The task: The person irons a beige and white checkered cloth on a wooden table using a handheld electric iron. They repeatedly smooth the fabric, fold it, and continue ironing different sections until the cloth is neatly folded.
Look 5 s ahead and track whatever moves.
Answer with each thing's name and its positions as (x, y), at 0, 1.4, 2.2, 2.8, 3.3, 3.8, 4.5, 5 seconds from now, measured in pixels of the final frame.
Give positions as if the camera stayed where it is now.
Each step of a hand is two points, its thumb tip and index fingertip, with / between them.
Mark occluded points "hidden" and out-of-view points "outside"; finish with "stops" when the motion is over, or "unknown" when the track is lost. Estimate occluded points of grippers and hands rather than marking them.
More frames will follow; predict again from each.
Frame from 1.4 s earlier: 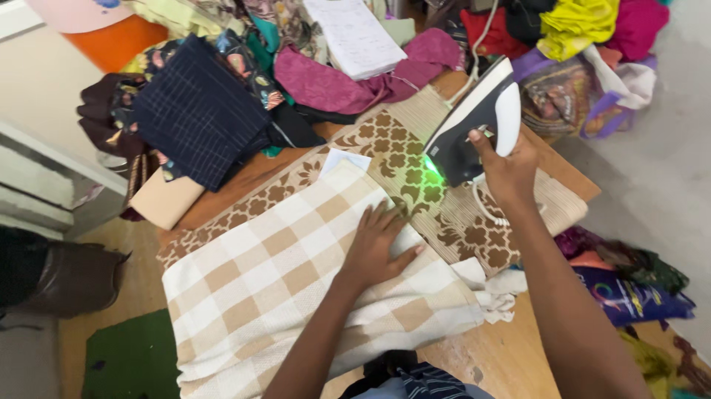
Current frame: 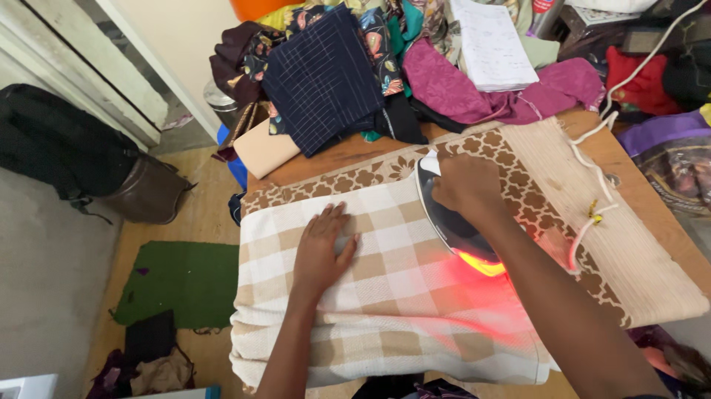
black and white electric iron: (460, 215) (462, 243) (463, 240) (466, 240) (463, 246) (466, 245) (464, 246) (466, 238)
right hand: (436, 184)/(449, 176) (435, 224)/(446, 161) (441, 219)/(446, 178) (438, 202)/(439, 174) (435, 209)/(438, 182) (436, 203)/(442, 179) (438, 203)/(453, 192) (440, 198)/(448, 176)

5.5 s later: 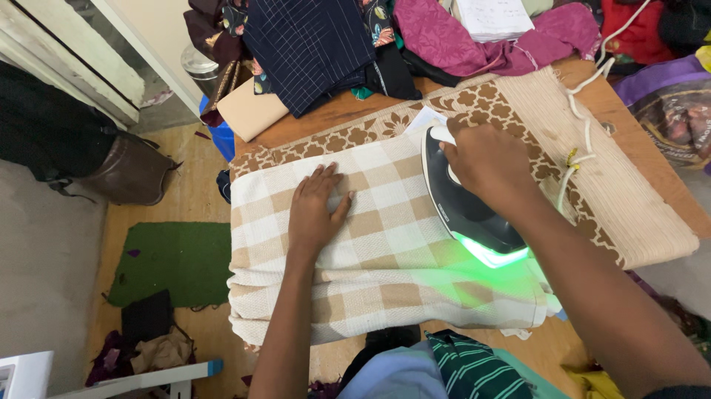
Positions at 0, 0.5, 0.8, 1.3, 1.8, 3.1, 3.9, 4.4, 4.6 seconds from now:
right hand: (443, 147)/(455, 134) (443, 142)/(458, 132) (443, 146)/(461, 141) (447, 177)/(445, 136) (448, 169)/(454, 138) (435, 172)/(440, 131) (444, 181)/(443, 139) (447, 166)/(444, 137) (448, 166)/(445, 138)

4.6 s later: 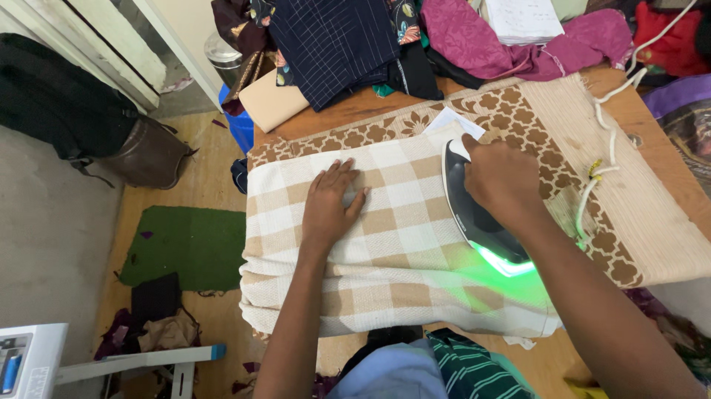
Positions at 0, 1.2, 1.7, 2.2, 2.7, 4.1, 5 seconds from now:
black and white electric iron: (488, 206) (482, 218) (470, 186) (474, 201) (473, 208) stops
right hand: (467, 169)/(465, 140) (462, 182)/(463, 161) (455, 142)/(452, 126) (452, 182)/(459, 145) (454, 186)/(453, 144) (460, 202)/(451, 142) (452, 193)/(450, 141)

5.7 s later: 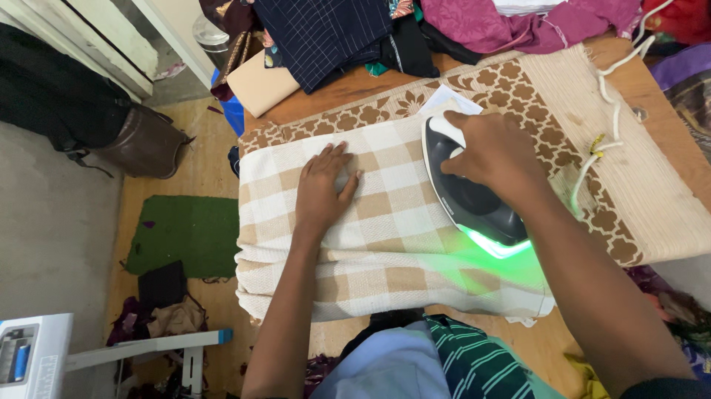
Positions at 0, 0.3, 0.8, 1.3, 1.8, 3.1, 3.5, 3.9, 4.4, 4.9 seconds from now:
black and white electric iron: (474, 185) (471, 190) (472, 190) (471, 190) (470, 190) (474, 191) (470, 189) (471, 188) (472, 200) (458, 166)
right hand: (448, 169)/(447, 113) (444, 167)/(446, 122) (444, 160)/(447, 123) (444, 161)/(448, 123) (446, 168)/(447, 120) (450, 173)/(447, 118) (446, 173)/(443, 118) (450, 177)/(444, 120) (448, 177)/(451, 135) (432, 148)/(451, 131)

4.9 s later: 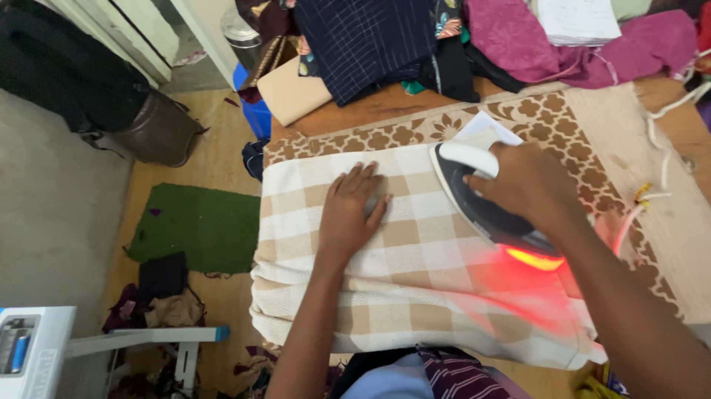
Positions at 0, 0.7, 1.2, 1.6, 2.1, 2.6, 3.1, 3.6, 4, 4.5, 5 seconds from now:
black and white electric iron: (497, 204) (484, 171) (477, 186) (471, 196) (458, 224) (459, 194) (475, 180) (432, 148) (421, 142) (407, 142) (398, 150)
left hand: (385, 199)/(380, 181) (385, 196)/(379, 177) (382, 197)/(370, 163) (382, 196)/(369, 163) (382, 199)/(370, 167) (382, 201)/(371, 169) (312, 173)/(309, 156) (289, 161)/(273, 162) (300, 157)/(292, 157) (302, 154)/(294, 157) (295, 157)/(289, 158)
right hand: (470, 183)/(491, 165) (446, 148)/(467, 139) (441, 160)/(468, 147) (437, 169)/(472, 163) (422, 197)/(459, 198) (428, 157)/(468, 158) (433, 158)/(461, 153) (385, 153)/(420, 135) (375, 151)/(410, 130) (364, 152)/(397, 131) (352, 160)/(386, 135)

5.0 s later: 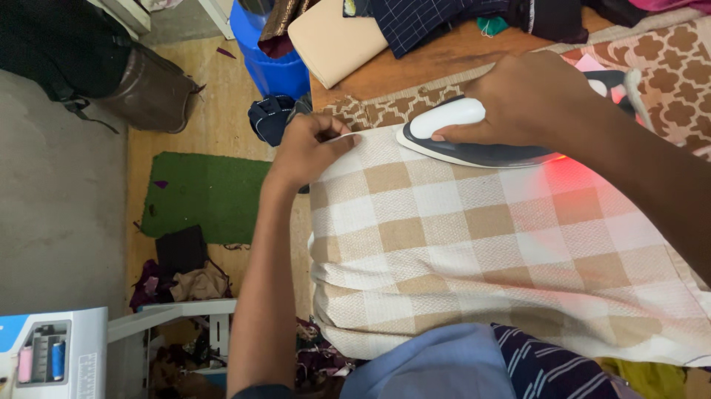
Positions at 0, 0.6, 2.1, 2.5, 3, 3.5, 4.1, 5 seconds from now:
black and white electric iron: (505, 124) (498, 129) (443, 135) (433, 132) (425, 127) (410, 129) (411, 149) (454, 210)
beige and white checkered cloth: (483, 235) (487, 229) (480, 221) (479, 217) (479, 215) (478, 215) (475, 213) (487, 229)
left hand: (357, 139)/(347, 141) (352, 142)/(340, 142) (314, 138)/(312, 142) (312, 140)/(311, 143) (308, 137)/(311, 140) (307, 140)/(308, 141) (305, 137)/(306, 139) (333, 158)/(328, 135)
right hand: (443, 141)/(481, 104) (433, 147)/(476, 122) (380, 162)/(431, 130) (363, 138)/(420, 116) (357, 136)/(414, 112) (336, 131)/(385, 110) (343, 173)/(383, 145) (377, 209)/(425, 194)

